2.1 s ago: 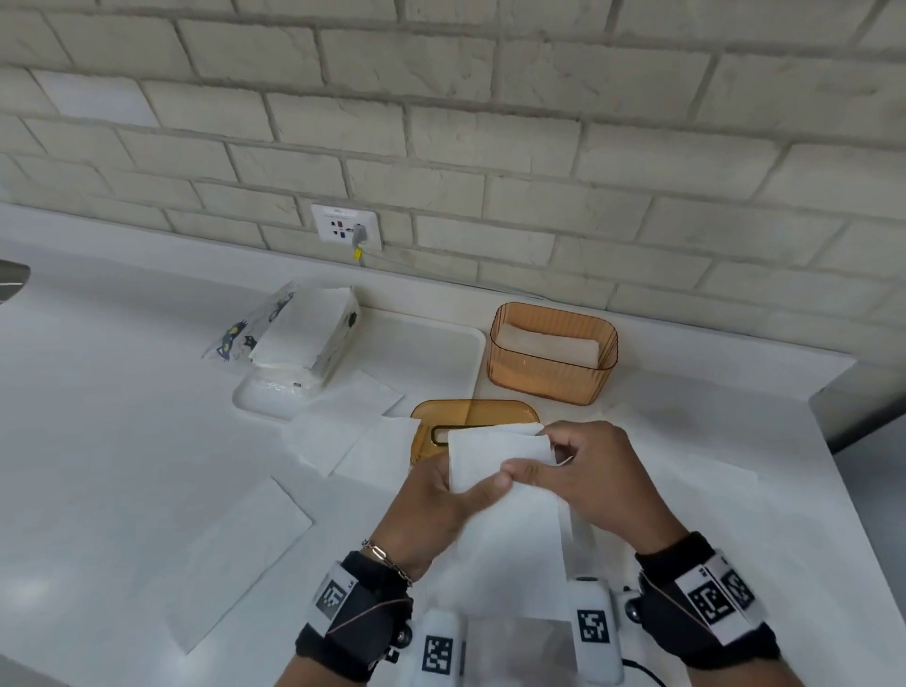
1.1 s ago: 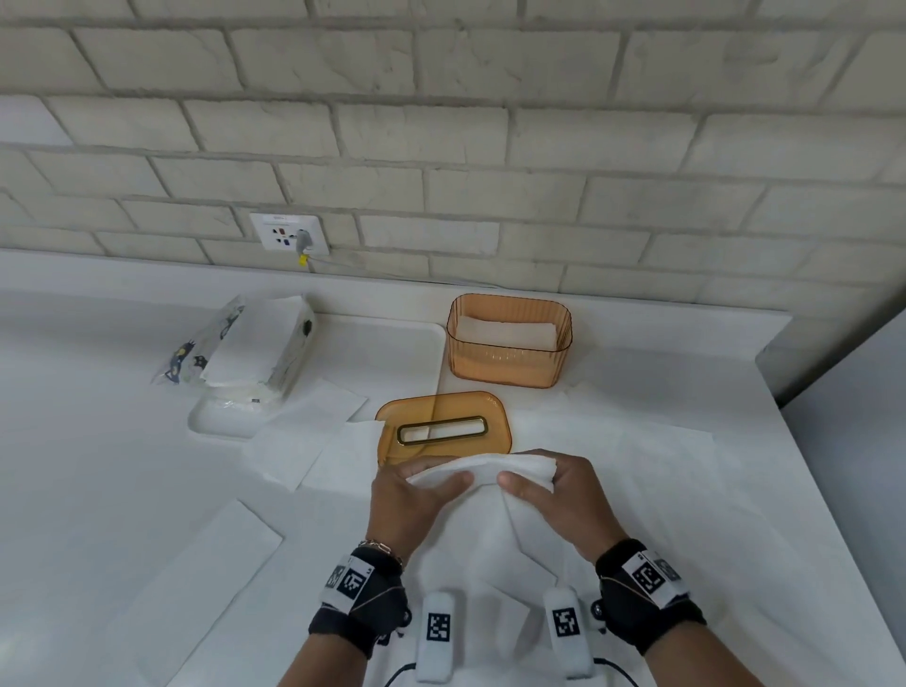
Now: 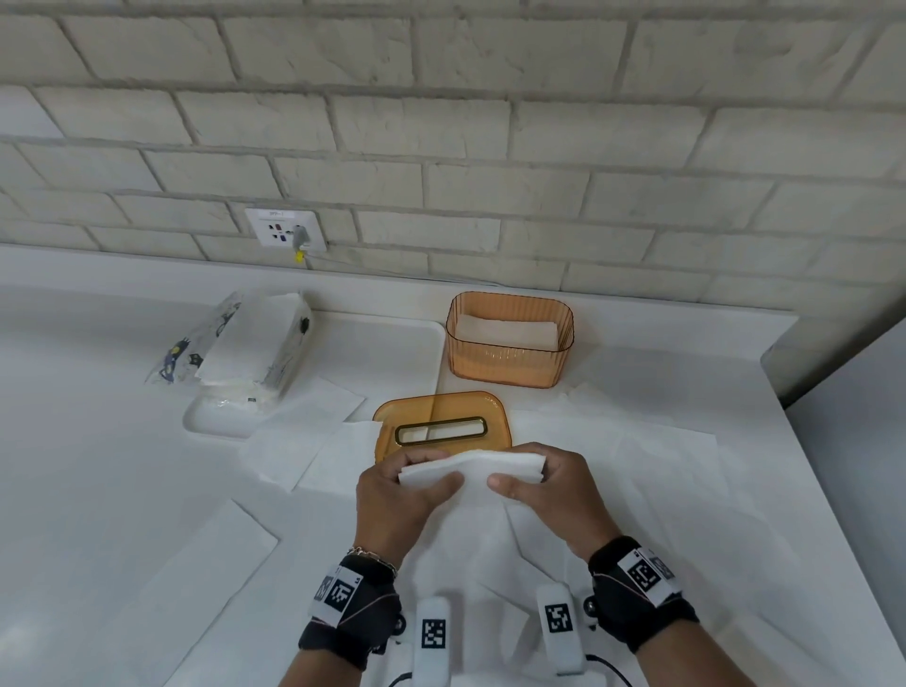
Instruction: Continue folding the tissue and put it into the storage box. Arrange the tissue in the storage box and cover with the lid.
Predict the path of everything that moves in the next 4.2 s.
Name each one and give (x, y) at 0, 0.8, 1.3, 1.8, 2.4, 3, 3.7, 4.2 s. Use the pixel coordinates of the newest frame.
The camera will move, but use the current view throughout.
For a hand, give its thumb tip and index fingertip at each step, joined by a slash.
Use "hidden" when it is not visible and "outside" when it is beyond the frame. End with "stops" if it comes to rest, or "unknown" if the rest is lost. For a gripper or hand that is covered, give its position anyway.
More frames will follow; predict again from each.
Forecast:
white tissue stack: (471, 469) (472, 459) (478, 408) (513, 317) (524, 332) (506, 332) stops
white tissue stack: (309, 438) (309, 438) (309, 438) (309, 438) (309, 438) (309, 438) (294, 426) (250, 454)
left hand: (458, 481)/(442, 462) (440, 443)/(434, 462) (429, 386)/(427, 384) (467, 316)/(475, 308) (482, 328)/(470, 305) (323, 438)/(284, 431) (299, 422)/(282, 425) (231, 462)/(233, 459)
right hand: (493, 478)/(498, 463) (508, 431)/(496, 442) (543, 430)/(539, 416) (565, 489)/(576, 439) (564, 485)/(576, 438) (504, 479)/(503, 439) (321, 469)/(349, 420) (306, 490)/(329, 435)

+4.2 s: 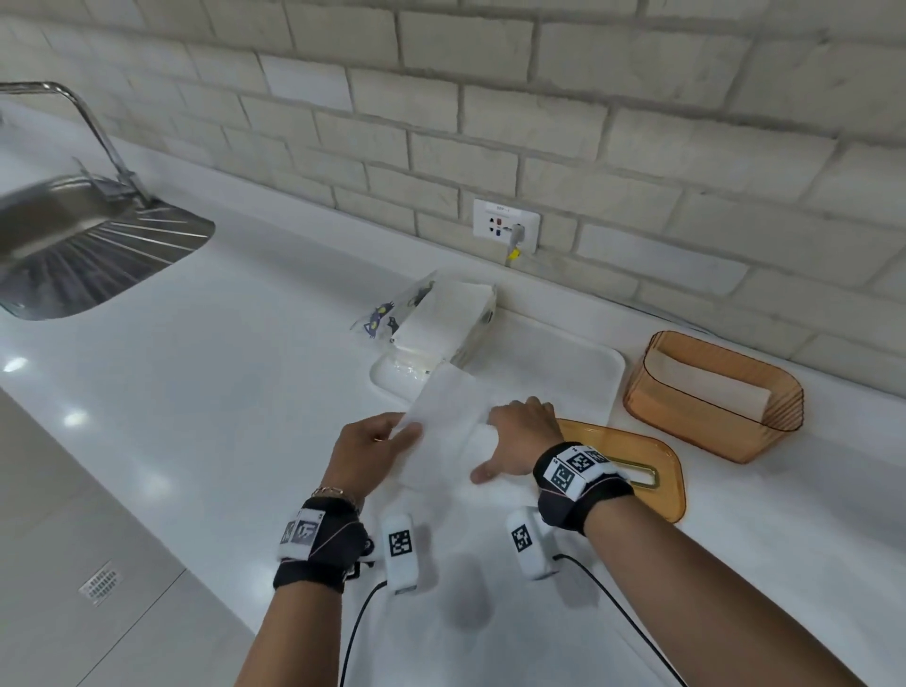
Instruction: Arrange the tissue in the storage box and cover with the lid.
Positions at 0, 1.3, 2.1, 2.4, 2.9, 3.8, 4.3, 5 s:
white tissue stack: (446, 429) (569, 545) (553, 561) (563, 567) (609, 577) (679, 577) (679, 584) (703, 551)
white tissue sheet: (365, 511) (365, 511) (372, 502) (448, 523) (583, 558) (656, 562) (656, 572) (682, 542)
left hand: (418, 428)/(420, 426) (517, 487)/(537, 485) (399, 524)/(343, 466) (460, 481)/(446, 506) (570, 493)/(581, 501) (636, 578)/(618, 539) (627, 582)/(635, 563) (661, 515)/(641, 511)
right hand: (468, 476)/(494, 430) (535, 498)/(547, 479) (541, 512)/(539, 492) (551, 509)/(541, 495) (588, 509)/(577, 485) (681, 603)/(695, 571) (676, 605)/(692, 585) (730, 554)/(719, 531)

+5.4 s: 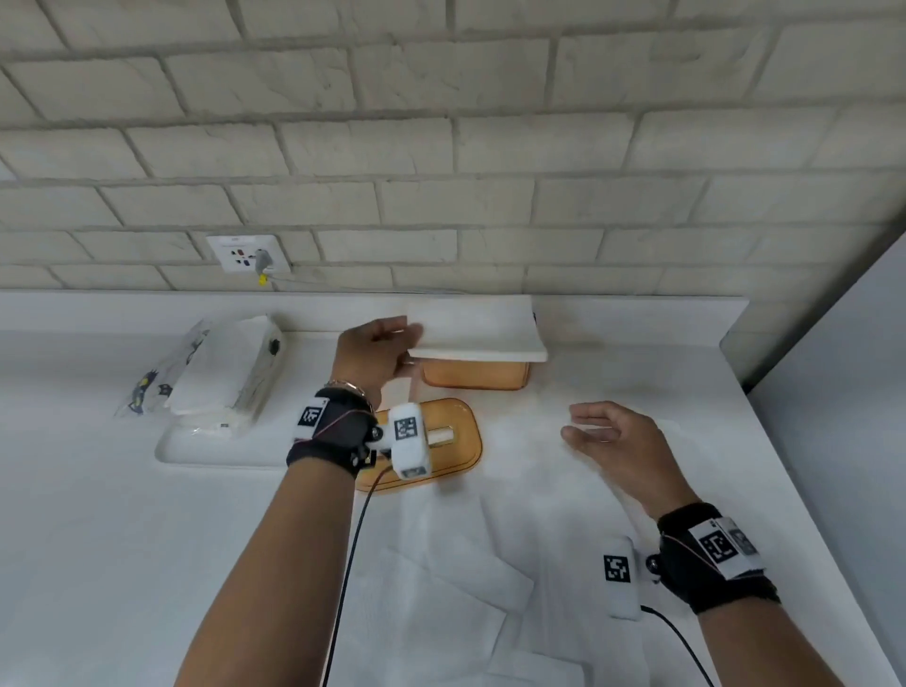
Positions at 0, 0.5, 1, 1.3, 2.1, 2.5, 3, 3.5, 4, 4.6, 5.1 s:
white tissue stack: hidden (536, 423) (536, 423) (536, 423) (542, 428) (542, 408) (445, 395) (328, 531) (320, 552) (435, 455) (418, 483)
white tissue sheet: hidden hidden hidden hidden hidden hidden (502, 540) (453, 556) (474, 480) (447, 457) (492, 545)
left hand: (422, 332)/(411, 327) (436, 316)/(435, 309) (435, 319)/(432, 313) (462, 321)/(445, 303) (530, 464)/(526, 404) (537, 419)/(524, 406) (446, 380)/(446, 382) (337, 497)/(328, 519) (318, 519)/(308, 547) (388, 427)/(425, 430) (391, 434)/(404, 472)
right hand: (565, 430)/(570, 412) (564, 478)/(579, 436) (553, 468)/(576, 419) (534, 451)/(566, 391) (543, 461)/(553, 403) (548, 422)/(565, 417) (519, 513)/(515, 453) (459, 598)/(448, 498) (470, 493)/(475, 439) (465, 443)/(470, 393) (500, 505)/(500, 475)

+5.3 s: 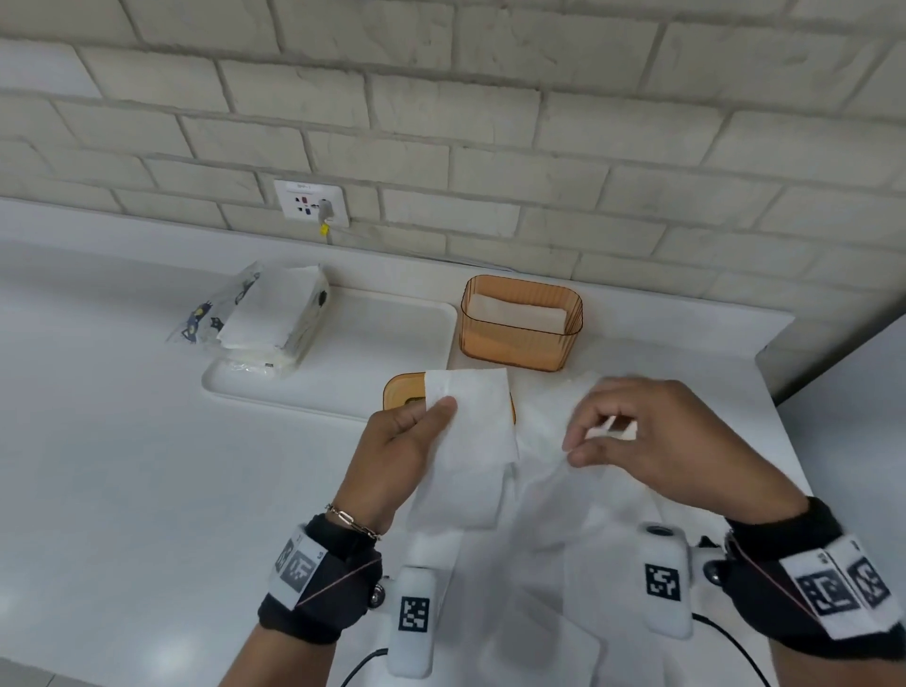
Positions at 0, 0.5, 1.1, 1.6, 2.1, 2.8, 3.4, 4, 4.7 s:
white tissue stack: (467, 445) (459, 468) (454, 468) (468, 436) (488, 465) (497, 491) (441, 459) (341, 493) (432, 427)
white tissue sheet: (566, 475) (506, 502) (514, 512) (475, 491) (492, 475) (499, 496) (441, 459) (341, 494) hidden
left hand: (452, 394)/(463, 425) (457, 418)/(468, 442) (441, 406)/(443, 452) (450, 423)/(466, 439) (450, 423)/(490, 448) (470, 440)/(485, 444) (442, 427)/(441, 429) (355, 453)/(351, 469) (444, 467)/(419, 452)
right hand: (566, 462)/(571, 455) (503, 440)/(502, 444) (520, 468)/(523, 456) (521, 424)/(521, 410) (522, 435)/(528, 428) (515, 465)/(527, 459) (495, 372)/(502, 373) (485, 513)/(522, 469) (477, 411)/(475, 421)

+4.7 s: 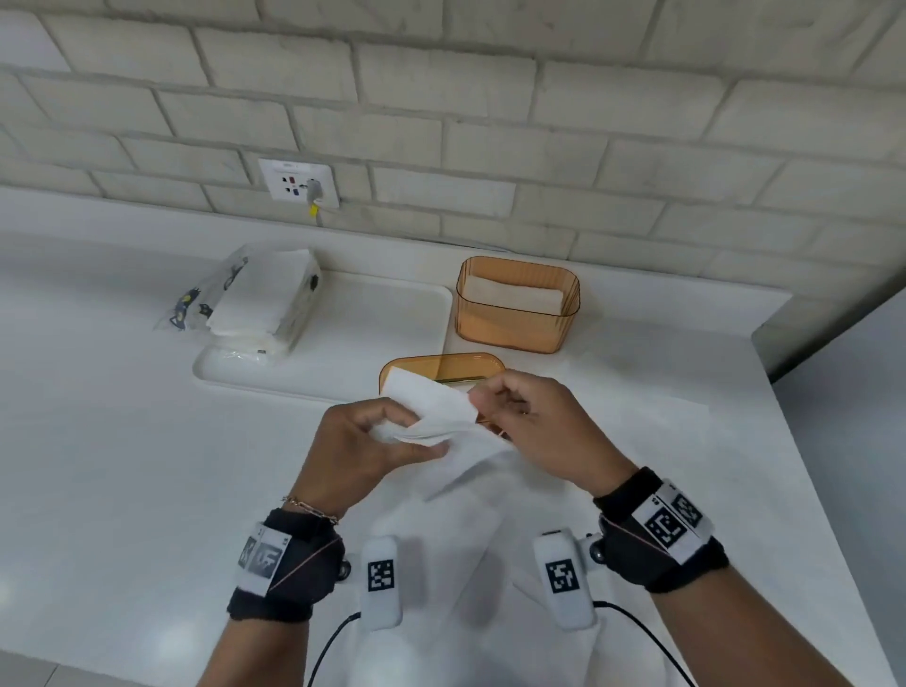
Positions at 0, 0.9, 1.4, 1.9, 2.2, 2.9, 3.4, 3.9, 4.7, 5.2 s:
white tissue stack: (429, 411) (443, 505) (458, 473) (462, 467) (458, 457) (471, 462) (478, 469) (473, 453) (494, 431) (494, 448)
left hand: (443, 451)/(417, 437) (444, 483)/(440, 471) (461, 446)/(444, 447) (476, 463)/(456, 390) (426, 476)/(414, 444) (455, 493)/(431, 457) (460, 487)/(447, 465) (460, 463)/(443, 450) (450, 471)/(440, 458) (493, 480)/(486, 450)
right hand: (475, 394)/(472, 405) (457, 486)/(456, 444) (493, 475)/(458, 440) (476, 475)/(468, 451) (497, 457)/(493, 433) (487, 489)/(494, 451) (491, 485)/(493, 459) (493, 464)/(493, 437) (523, 426)/(529, 406) (485, 464)/(487, 417)

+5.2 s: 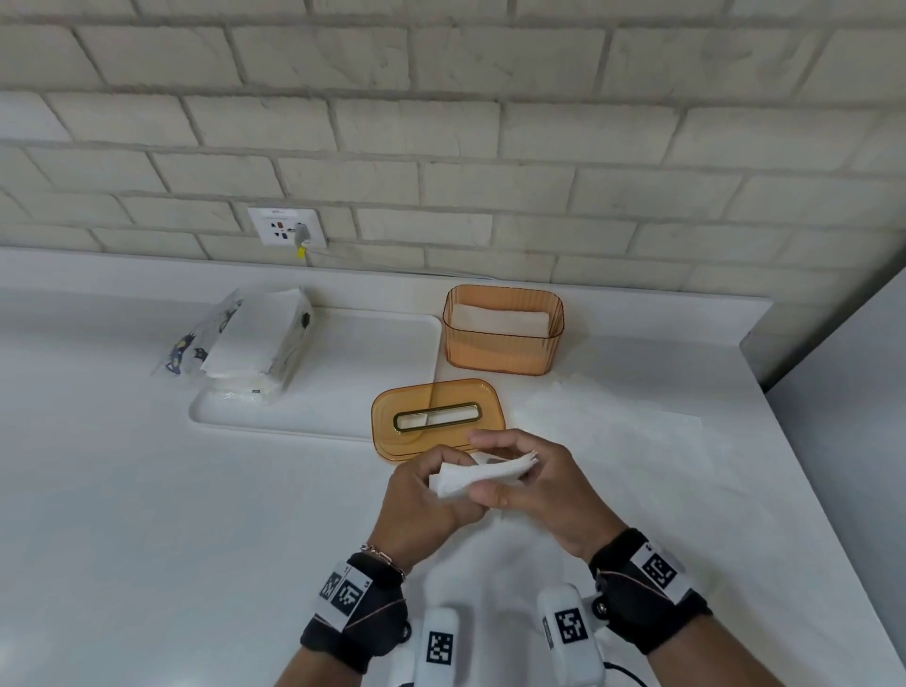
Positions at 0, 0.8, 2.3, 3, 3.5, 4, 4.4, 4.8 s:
white tissue stack: (483, 475) (460, 471) (472, 484) (491, 468) (496, 371) (503, 310) (510, 321) (512, 314)
left hand: (485, 507)/(475, 477) (463, 472)/(432, 457) (460, 489)/(448, 476) (482, 458)/(476, 442) (461, 359)/(451, 367) (464, 304)/(473, 297) (467, 316)/(457, 302) (538, 323)/(544, 316)
right hand: (473, 491)/(474, 443) (491, 495)/(496, 482) (487, 483)/(490, 467) (499, 457)/(497, 440) (591, 425)/(596, 409) (576, 491)/(591, 434) (579, 487)/(584, 454) (583, 495)/(586, 445)

